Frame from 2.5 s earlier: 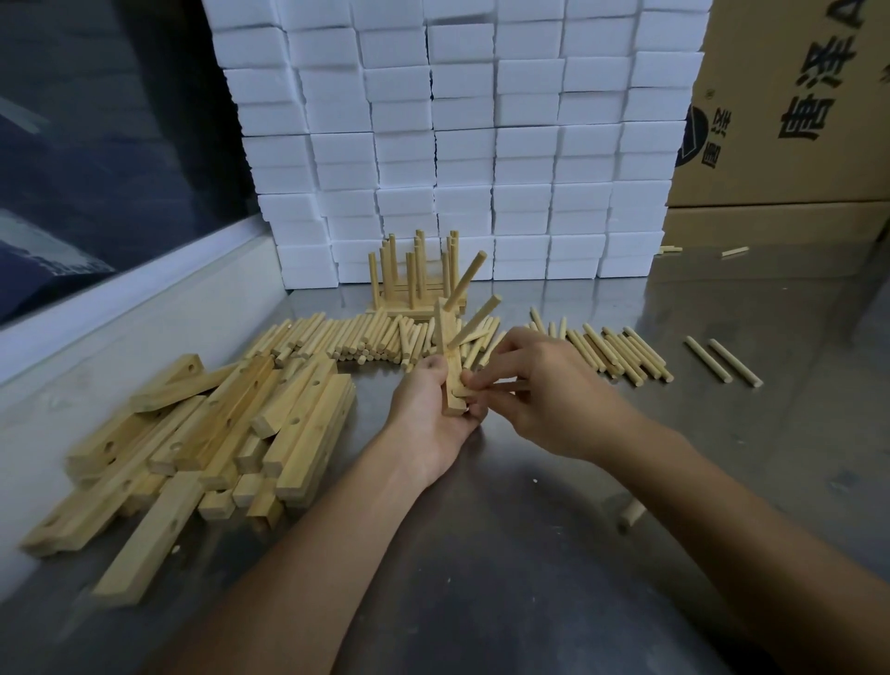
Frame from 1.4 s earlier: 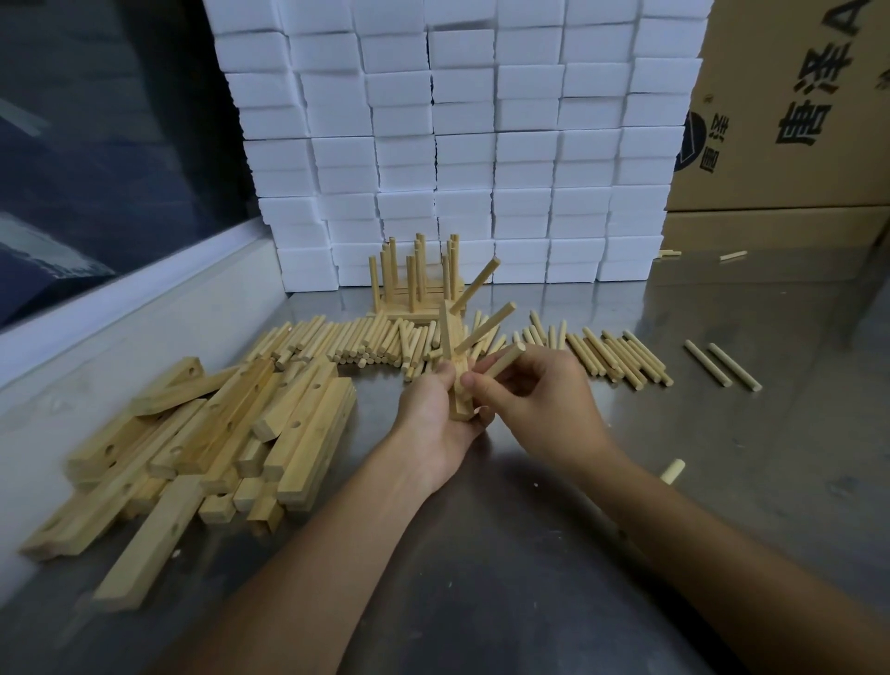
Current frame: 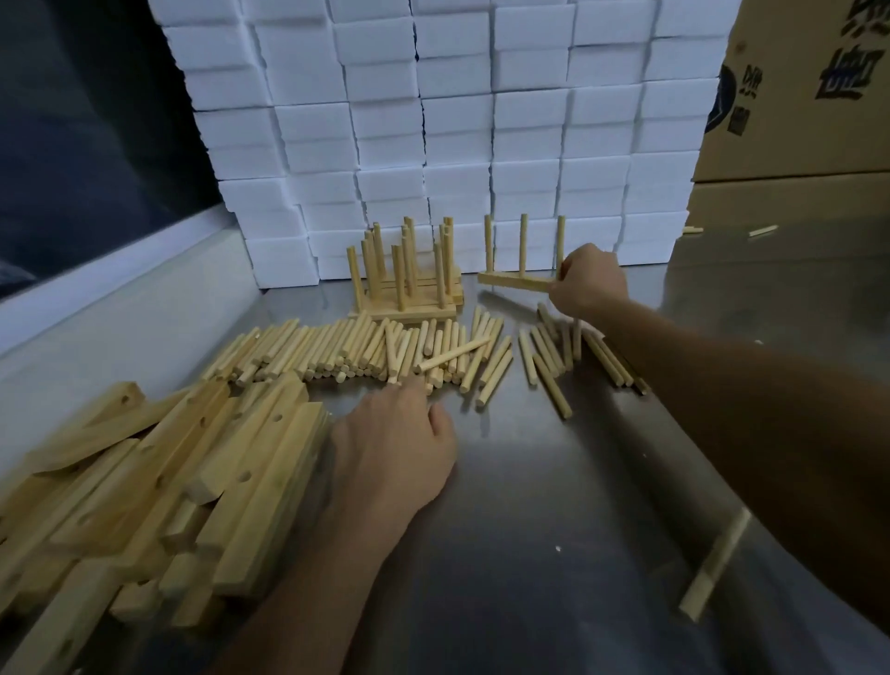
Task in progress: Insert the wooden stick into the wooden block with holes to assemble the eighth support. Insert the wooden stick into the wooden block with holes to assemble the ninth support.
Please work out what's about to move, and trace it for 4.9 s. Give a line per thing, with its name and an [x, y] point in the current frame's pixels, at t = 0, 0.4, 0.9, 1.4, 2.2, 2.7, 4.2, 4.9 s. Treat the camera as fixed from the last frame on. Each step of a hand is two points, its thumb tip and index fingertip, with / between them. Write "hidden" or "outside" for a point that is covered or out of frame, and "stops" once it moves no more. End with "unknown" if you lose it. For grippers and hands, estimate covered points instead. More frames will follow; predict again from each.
wooden block with three holes: [271, 490] [271, 490] [271, 490] [271, 490] [261, 465] [436, 469] [443, 432] [449, 434]
round wooden stick: [553, 388] [553, 388] [553, 388] [553, 388] [553, 388] hidden [546, 385] [539, 364]
left hand: [433, 389]/[421, 411] [434, 390]/[421, 414] [433, 390]/[419, 416] [431, 392]/[418, 413] [323, 400]/[324, 385] [440, 342]/[416, 329] [451, 381]/[462, 372] [459, 382]/[467, 373]
right hand: [565, 288]/[564, 286] [550, 277]/[549, 272] [543, 278]/[548, 268] [572, 282]/[563, 278] [602, 360]/[594, 353] [545, 362]/[540, 363] [571, 401]/[582, 408] [578, 403]/[560, 366]

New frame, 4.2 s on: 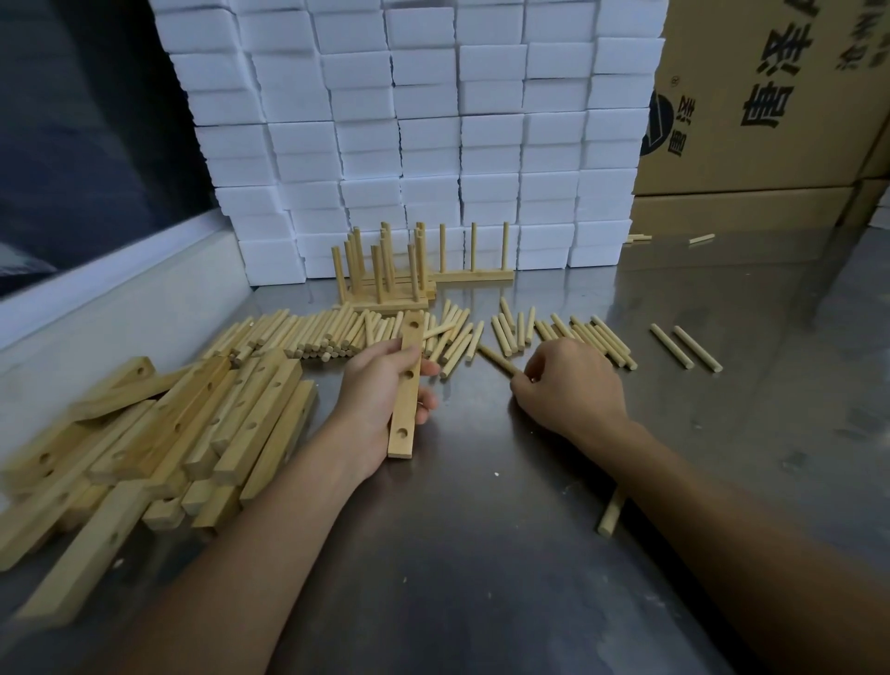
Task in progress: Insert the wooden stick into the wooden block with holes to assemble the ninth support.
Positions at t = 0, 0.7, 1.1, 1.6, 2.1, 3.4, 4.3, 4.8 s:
wooden block with three holes: [407, 385] [412, 387] [419, 382] [417, 376] [429, 368] [417, 381] stops
round wooden stick: [501, 362] [494, 344] [465, 333] [470, 332] [475, 340] [434, 297] [415, 288] [420, 288]
round wooden stick: hidden hidden hidden hidden hidden [502, 338] [507, 354] [520, 345]
left hand: [418, 352]/[427, 346] [424, 353]/[430, 346] [434, 343]/[430, 330] [435, 340]/[431, 327] [453, 359]/[458, 344] [427, 356]/[444, 361] [416, 346]/[434, 351] [425, 363]/[434, 355]
right hand: [518, 372]/[528, 378] [524, 373]/[510, 343] [486, 337]/[481, 339] [483, 337]/[476, 334] [477, 346]/[483, 359] [491, 364]/[506, 354] [521, 360]/[536, 370] [536, 316]/[547, 299]

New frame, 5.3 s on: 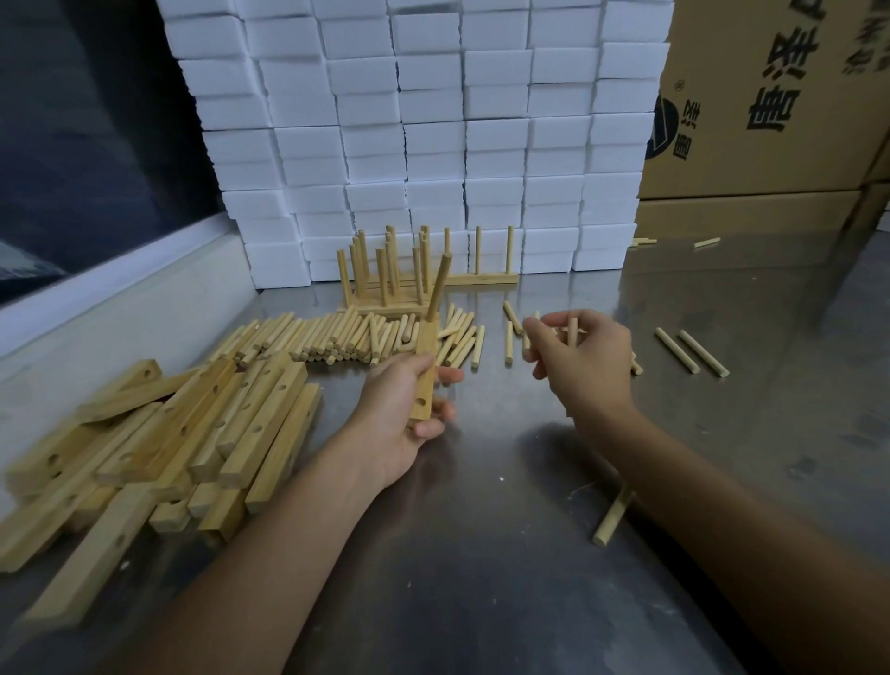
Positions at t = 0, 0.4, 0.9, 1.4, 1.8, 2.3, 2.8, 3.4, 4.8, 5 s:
wooden block with three holes: [424, 369] [426, 370] [427, 370] [431, 364] [455, 368] [462, 370] [455, 371] [445, 376] [433, 366] [428, 364]
round wooden stick: [438, 287] [443, 287] [446, 288] [436, 283] [477, 285] [503, 299] [481, 291] [458, 293] [432, 278] [425, 280]
round wooden stick: [572, 333] [552, 331] [536, 326] [521, 345] [501, 341] [499, 338] [478, 330] [456, 327] [437, 316] [431, 317]
left hand: [433, 361]/[444, 359] [431, 362]/[443, 362] [434, 362]/[445, 361] [441, 360]/[454, 361] [461, 367]/[479, 367] [469, 371]/[483, 366] [468, 360]/[483, 363] [450, 372]/[462, 370] [430, 357]/[445, 353] [427, 363]/[444, 361]
right hand: [535, 311]/[539, 321] [557, 293]/[521, 330] [531, 322]/[518, 357] [504, 340]/[495, 330] [485, 338]/[477, 347] [480, 346]/[478, 349] [468, 354]/[460, 355] [514, 354]/[517, 346] [498, 342]/[514, 373] [520, 349]/[509, 352]

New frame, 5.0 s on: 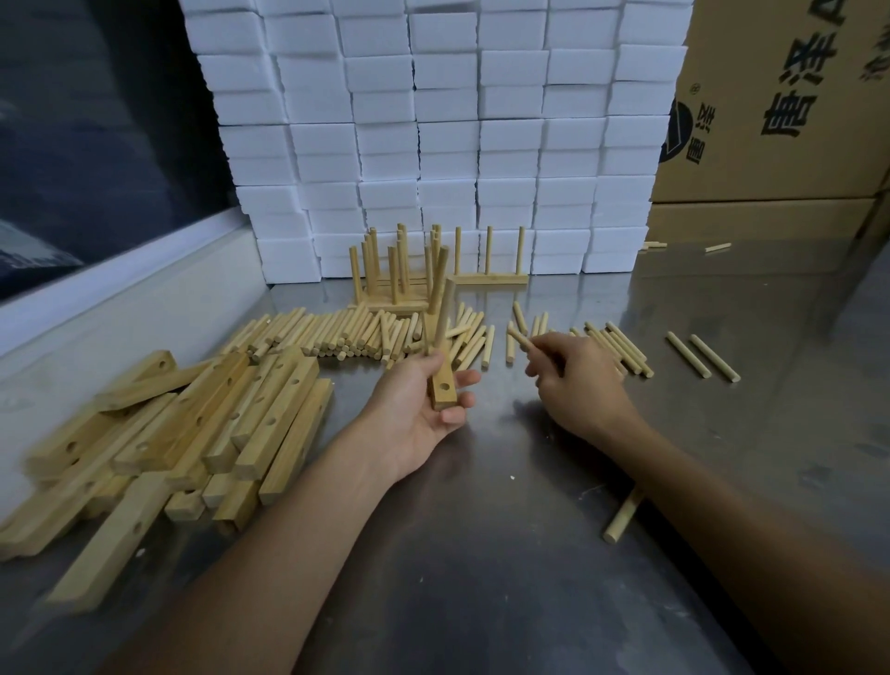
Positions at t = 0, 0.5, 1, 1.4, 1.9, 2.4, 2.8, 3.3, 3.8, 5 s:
wooden block with three holes: [439, 362] [437, 363] [435, 364] [424, 360] [431, 356] [428, 353] [422, 348] [430, 360] [427, 358] [524, 303]
round wooden stick: [439, 278] [427, 282] [430, 283] [427, 282] [446, 279] [453, 277] [448, 278] [400, 286] [396, 288] [488, 255]
round wooden stick: [444, 315] [441, 316] [443, 316] [433, 311] [455, 313] [459, 318] [457, 317] [449, 312] [448, 310] [530, 261]
round wooden stick: [530, 345] [550, 324] [533, 323] [497, 345] [480, 382] [461, 369] [459, 366] [499, 332] [499, 331] [577, 266]
left hand: [439, 360]/[456, 359] [446, 367]/[458, 352] [448, 366]/[462, 356] [436, 362]/[448, 360] [444, 364]/[458, 359] [438, 364]/[455, 363] [428, 360]/[451, 360] [459, 366]/[470, 349] [459, 368]/[464, 345] [427, 374]/[421, 377]
right hand: [532, 349]/[520, 352] [547, 311]/[536, 323] [515, 324]/[521, 323] [507, 343]/[496, 339] [460, 381]/[456, 381] [448, 379]/[448, 382] [441, 373]/[449, 384] [496, 325]/[484, 340] [493, 324]/[487, 337] [567, 306]/[563, 312]

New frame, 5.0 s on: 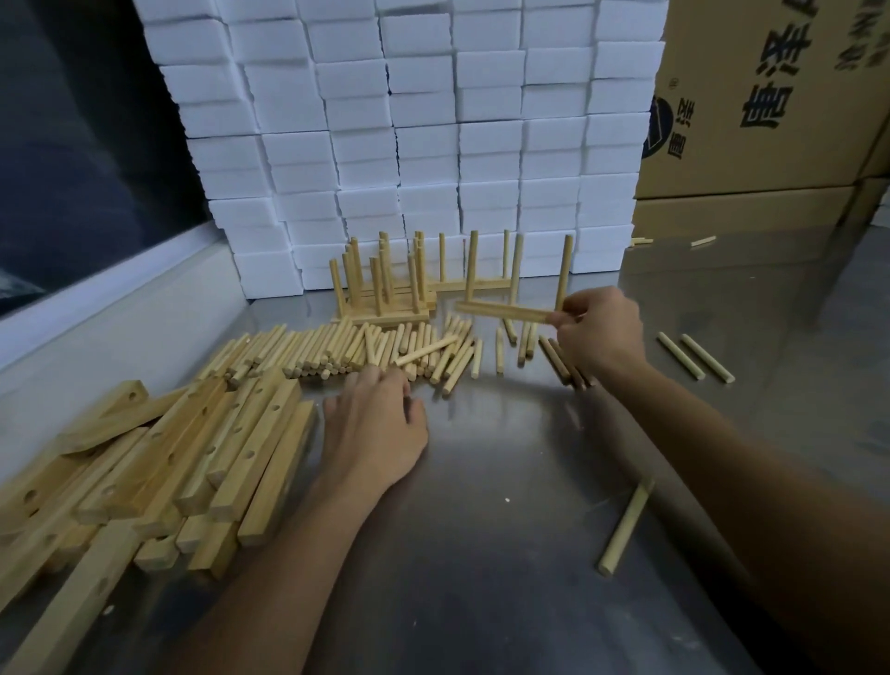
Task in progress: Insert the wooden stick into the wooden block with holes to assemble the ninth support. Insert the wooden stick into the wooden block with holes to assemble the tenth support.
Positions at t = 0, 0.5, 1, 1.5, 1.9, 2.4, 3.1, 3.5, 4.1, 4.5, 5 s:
wooden block with three holes: [512, 313] [491, 297] [471, 292] [467, 291] [473, 296] stops
round wooden stick: [471, 266] [461, 266] [441, 261] stops
round wooden stick: [516, 270] [493, 264] [474, 260] stops
round wooden stick: [565, 273] [529, 260] [509, 259] [502, 257] [506, 263] stops
wooden block with three holes: [278, 469] [278, 469] [278, 469] [278, 469] [278, 469] [278, 469] [286, 471] [377, 391] [421, 394] [430, 384] [401, 390]
left hand: [415, 391]/[408, 394] [414, 389]/[398, 373] [416, 389]/[400, 367] [415, 386]/[400, 367] [414, 388]/[398, 370] [411, 389]/[396, 373] [376, 410]/[348, 380] [397, 362]/[400, 343] [417, 355]/[422, 341] [433, 360]/[430, 333] [405, 367]/[410, 352]
right hand: [556, 311]/[553, 318] [537, 294]/[536, 296] [518, 293]/[514, 291] [502, 280]/[512, 278] [503, 271]/[511, 266] [544, 312]/[537, 308] [539, 333]/[533, 331] [530, 338]/[526, 335] [421, 404]/[423, 343] [437, 399]/[426, 330] [468, 388]/[467, 374]

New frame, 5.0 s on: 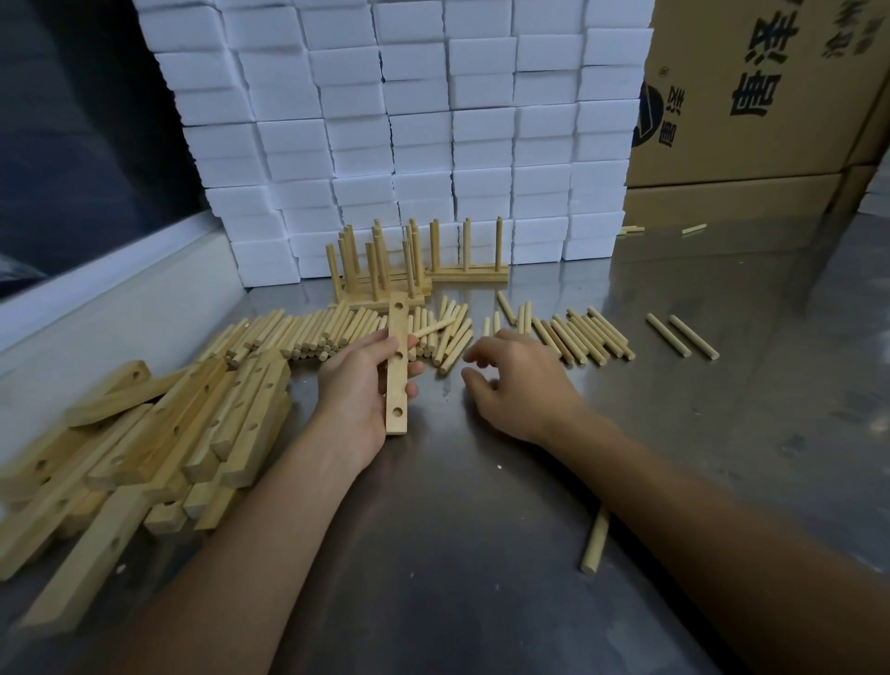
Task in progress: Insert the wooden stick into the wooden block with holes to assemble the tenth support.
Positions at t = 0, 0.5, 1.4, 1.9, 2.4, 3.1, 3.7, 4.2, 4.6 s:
wooden block with three holes: [398, 365] [401, 370] [421, 378] [424, 379] [432, 374] [435, 380] [413, 383] [409, 378] [406, 366]
round wooden stick: [456, 352] [469, 339] [478, 330] [481, 339] [480, 342] [488, 343] [452, 302] [427, 290] [412, 276]
round wooden stick: [487, 331] [487, 331] [487, 331] [487, 331] [487, 331] [487, 331] [487, 331] [487, 331] [504, 343]
left hand: [401, 345]/[406, 331] [410, 352]/[415, 338] [443, 355]/[431, 319] [448, 359]/[446, 318] [452, 367]/[447, 320] [457, 365]/[454, 324] [421, 355]/[422, 345] [413, 347]/[424, 344] [408, 342]/[419, 335]
right hand: [462, 366]/[462, 353] [438, 377]/[445, 372] [467, 325]/[480, 353] [467, 332]/[461, 333] [473, 338]/[481, 357] [490, 316]/[486, 324] [522, 320]/[515, 323] [469, 358]/[477, 342] [502, 351]/[514, 360]

